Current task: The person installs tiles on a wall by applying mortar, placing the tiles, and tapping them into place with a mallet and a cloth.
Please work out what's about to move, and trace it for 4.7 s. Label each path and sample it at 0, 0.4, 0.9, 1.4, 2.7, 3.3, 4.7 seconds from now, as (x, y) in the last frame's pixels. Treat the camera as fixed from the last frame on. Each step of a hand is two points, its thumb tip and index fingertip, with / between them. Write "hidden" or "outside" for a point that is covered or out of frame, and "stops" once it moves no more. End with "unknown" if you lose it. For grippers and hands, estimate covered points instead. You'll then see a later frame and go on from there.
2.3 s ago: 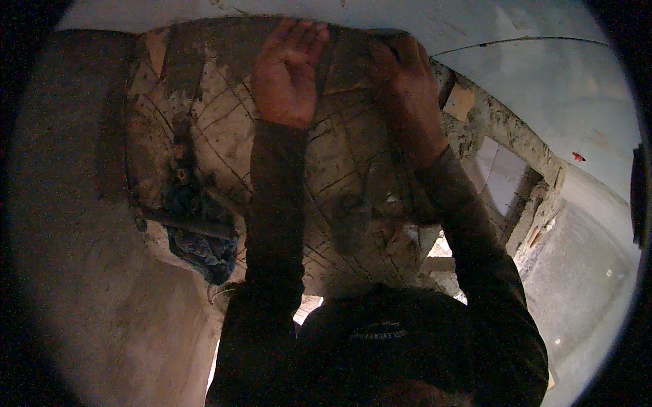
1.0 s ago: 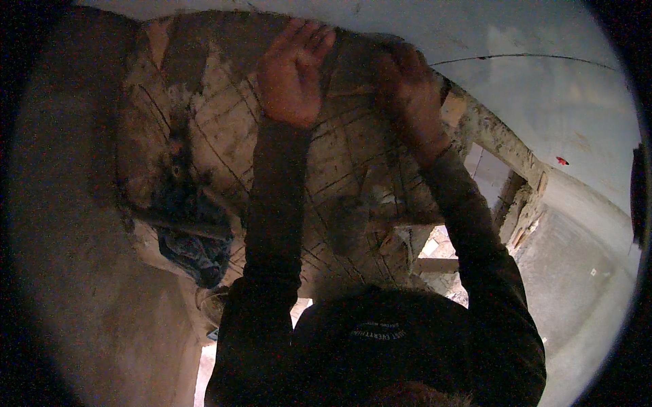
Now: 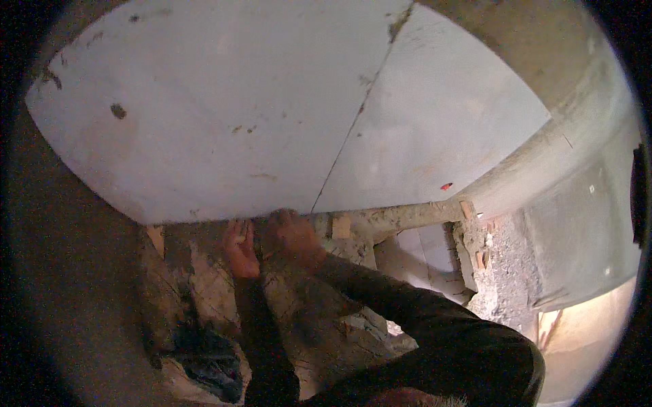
blue cloth rag: (209, 364) (209, 364) (209, 364) (209, 364) (270, 302) (305, 178) (311, 71)
left hand: (234, 234)/(232, 222) (235, 232)/(229, 221) (235, 235)/(227, 224) (222, 255)/(215, 242) (278, 368)/(236, 348) (191, 368)/(174, 375) (213, 362)/(192, 369)
right hand: (276, 235)/(272, 219) (277, 238)/(271, 220) (270, 244)/(266, 227) (337, 257)/(333, 244) (347, 324)/(332, 249) (327, 195)/(302, 184) (183, 45)/outside

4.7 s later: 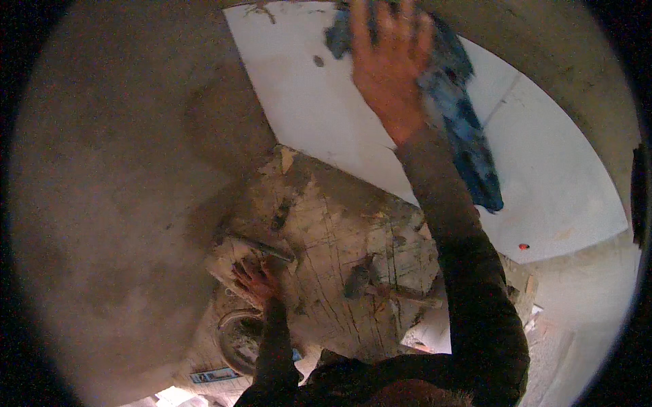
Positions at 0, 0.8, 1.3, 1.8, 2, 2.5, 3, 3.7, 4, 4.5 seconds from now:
blue cloth rag: (445, 86) (359, 41) (324, 35) (479, 97) (402, 66) (343, 108) (355, 128) (297, 124) (328, 138) (423, 113)
left hand: (262, 265)/(241, 260) (273, 260)/(250, 254) (274, 255)/(251, 248) (277, 257)/(254, 249) (275, 262)/(251, 255) (278, 261)/(253, 251) (281, 258)/(259, 247) (281, 258)/(257, 250) (281, 252)/(260, 246) (277, 257)/(253, 249)
right hand: (367, 41)/(363, 3) (305, 14)/outside outside (483, 85)/(473, 52) (369, 74)/(343, 48) (331, 116)/(315, 102) (351, 141)/(337, 130) (299, 115)/(287, 107) (340, 134)/(328, 127) (384, 65)/(374, 38)

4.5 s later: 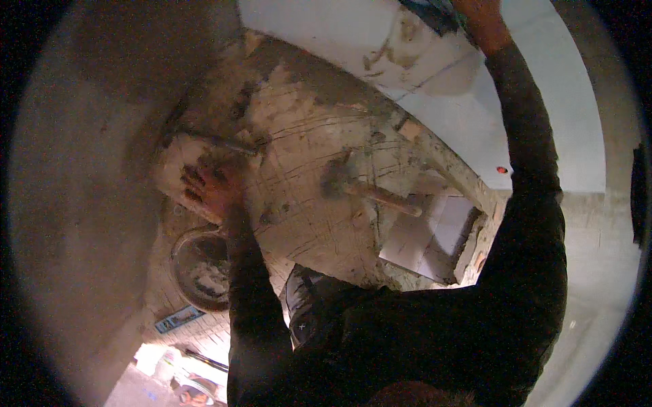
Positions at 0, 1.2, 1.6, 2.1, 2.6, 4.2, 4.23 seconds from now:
blue cloth rag: (433, 13) (281, 168) (280, 161) stops
rubber mallet with wooden handle: (359, 188) hidden (360, 183) (489, 165) (505, 78) (513, 29) (500, 72)
left hand: (229, 165)/(200, 159) (177, 161)/(166, 156) (413, 42)/outside (478, 49)/outside (474, 40)/outside (480, 44)/outside (481, 42)/outside
right hand: outside (312, 182)/(311, 162) (368, 209)/(368, 196) (495, 197)/(510, 180) (532, 126)/(553, 113) (545, 93)/(558, 85) (546, 95)/(558, 88)

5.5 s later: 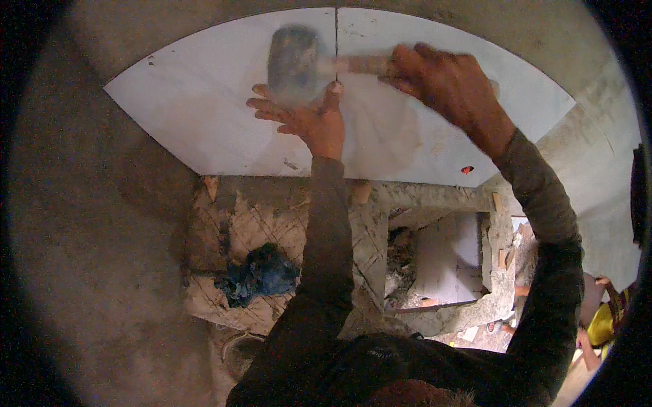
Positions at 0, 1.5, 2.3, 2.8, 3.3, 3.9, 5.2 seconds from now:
rubber mallet with wooden handle: (336, 65) (416, 113) (321, 153) (341, 176) (325, 156) (321, 161) (309, 52)
left hand: (330, 84)/(268, 92) (352, 151)/(325, 162) (377, 147)/(352, 146) (378, 141)/(356, 136) (348, 146)/(327, 138) (317, 86)/(274, 102) (315, 77)/(284, 89)
right hand: (391, 101)/(398, 81) (442, 148)/(458, 136) (366, 168)/(369, 150) (384, 167)/(381, 155) (377, 161)/(384, 143) (398, 131)/(409, 115) (371, 88)/(380, 70)

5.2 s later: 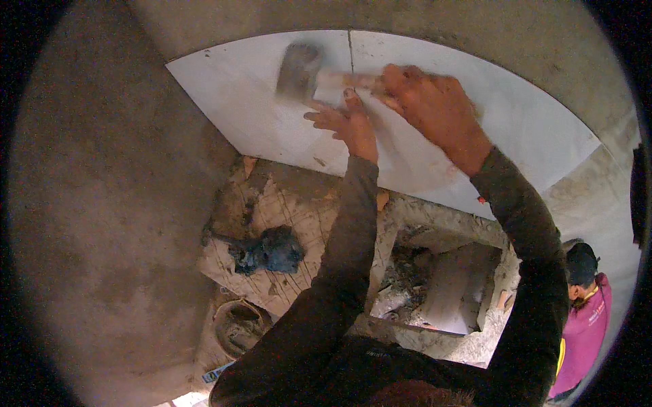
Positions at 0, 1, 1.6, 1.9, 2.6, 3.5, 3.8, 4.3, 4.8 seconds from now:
rubber mallet with wooden handle: (330, 79) (284, 111) (222, 102) (233, 79) (196, 109) (199, 124) (201, 147) (206, 116) (264, 145)
right hand: (382, 116)/(390, 100) (353, 108)/(357, 90) (260, 84)/(262, 72) (254, 88)/(258, 74) (217, 106)/(216, 94) (222, 114)/(216, 106) (233, 125)/(233, 116) (233, 118)/(230, 105) (327, 113)/(327, 92)

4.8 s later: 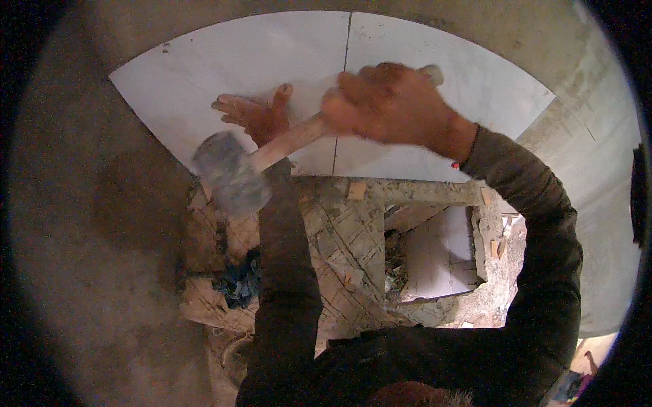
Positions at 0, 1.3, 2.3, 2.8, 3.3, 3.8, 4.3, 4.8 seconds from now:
blue cloth rag: (239, 281) (239, 281) (239, 281) (257, 257) (247, 242) (417, 58) (373, 95) (412, 44)
rubber mallet with wooden handle: (267, 155) (336, 152) (345, 86) (384, 268) (399, 246) (406, 238) (411, 225) (415, 221)
left hand: (287, 89)/(229, 91) (301, 95)/(238, 106) (273, 100)/(243, 94) (249, 268)/(229, 263) (225, 231)/(214, 233) (381, 51)/(371, 26) (360, 115)/(352, 98) (377, 47)/(360, 21)
right hand: (337, 110)/(336, 87) (394, 122)/(400, 104) (397, 132)/(412, 117) (404, 282)/(406, 273) (416, 260)/(415, 256) (421, 256)/(417, 249) (421, 246)/(413, 233) (426, 242)/(419, 236)

